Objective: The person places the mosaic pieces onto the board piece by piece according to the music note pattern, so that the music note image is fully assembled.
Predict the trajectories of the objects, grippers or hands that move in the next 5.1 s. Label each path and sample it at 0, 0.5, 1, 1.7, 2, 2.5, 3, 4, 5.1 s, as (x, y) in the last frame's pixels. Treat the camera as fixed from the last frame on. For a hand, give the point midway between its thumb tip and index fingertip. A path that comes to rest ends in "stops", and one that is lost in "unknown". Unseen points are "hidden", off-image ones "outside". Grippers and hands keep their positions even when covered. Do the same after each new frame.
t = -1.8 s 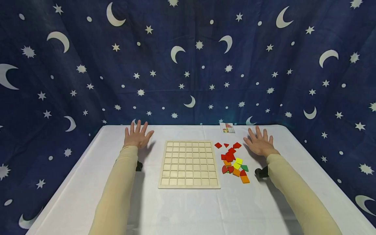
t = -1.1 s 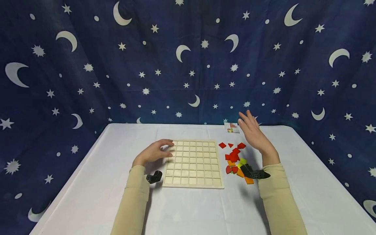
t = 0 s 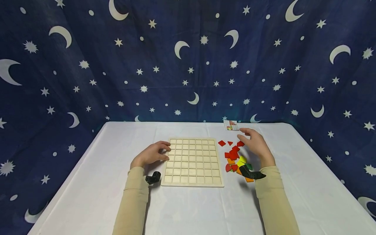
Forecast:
red square tile: (222, 143) (222, 143) (222, 143) (221, 143) (214, 139) (195, 141) stops
right hand: (241, 133) (236, 140) (224, 142) (222, 144) (214, 140) (194, 143) (192, 143) (193, 141) (226, 142)

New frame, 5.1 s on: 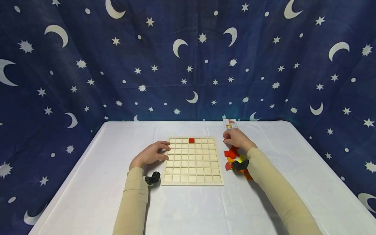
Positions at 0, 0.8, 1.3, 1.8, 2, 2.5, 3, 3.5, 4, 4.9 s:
red triangle tile: (224, 140) (217, 136) (199, 137) (198, 140) stops
right hand: (226, 141) (216, 139) (199, 140) (198, 142) (198, 142) (198, 139) (224, 136) (246, 142) (241, 142) (241, 142)

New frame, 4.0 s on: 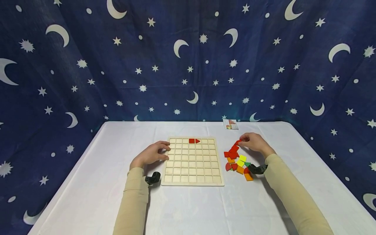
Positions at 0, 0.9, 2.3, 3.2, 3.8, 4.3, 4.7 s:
red square tile: (240, 142) (240, 140) (192, 145) stops
right hand: (241, 142) (241, 142) (191, 147) (210, 143) (233, 151) (238, 152) (237, 149)

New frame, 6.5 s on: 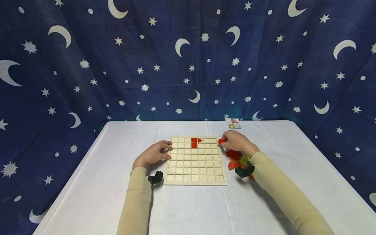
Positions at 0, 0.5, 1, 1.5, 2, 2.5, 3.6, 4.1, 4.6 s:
red square tile: (222, 142) (204, 146) stops
red triangle tile: (237, 141) (237, 141) (237, 141) (237, 141) (237, 141) (236, 139) (215, 141) (209, 144) (207, 145)
right hand: (224, 145) (206, 147) (203, 146) (205, 143) (241, 144) (238, 143) (215, 144) (209, 146) (208, 146)

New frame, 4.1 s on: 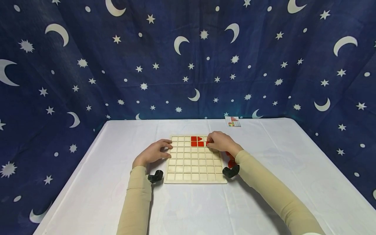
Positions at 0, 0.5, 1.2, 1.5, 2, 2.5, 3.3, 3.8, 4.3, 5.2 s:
red square tile: (234, 150) (234, 150) (234, 150) (234, 150) (234, 150) (232, 148) (227, 141) (199, 148) (195, 149) (194, 149)
right hand: (209, 145) (208, 145) (219, 142) (233, 147) (238, 150) (234, 150) (228, 144) (200, 149) (195, 151) (217, 146)

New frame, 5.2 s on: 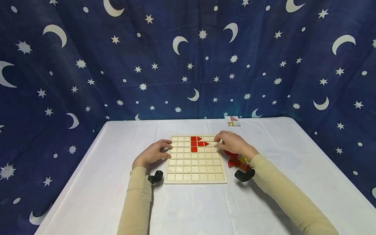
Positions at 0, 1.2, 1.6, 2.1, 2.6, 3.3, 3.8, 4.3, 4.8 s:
red square tile: (233, 156) (233, 156) (232, 155) (222, 150) (204, 148) stops
right hand: (217, 146) (234, 156) (234, 156) (222, 152) (204, 149) (202, 150) (203, 150) (223, 143) (230, 153)

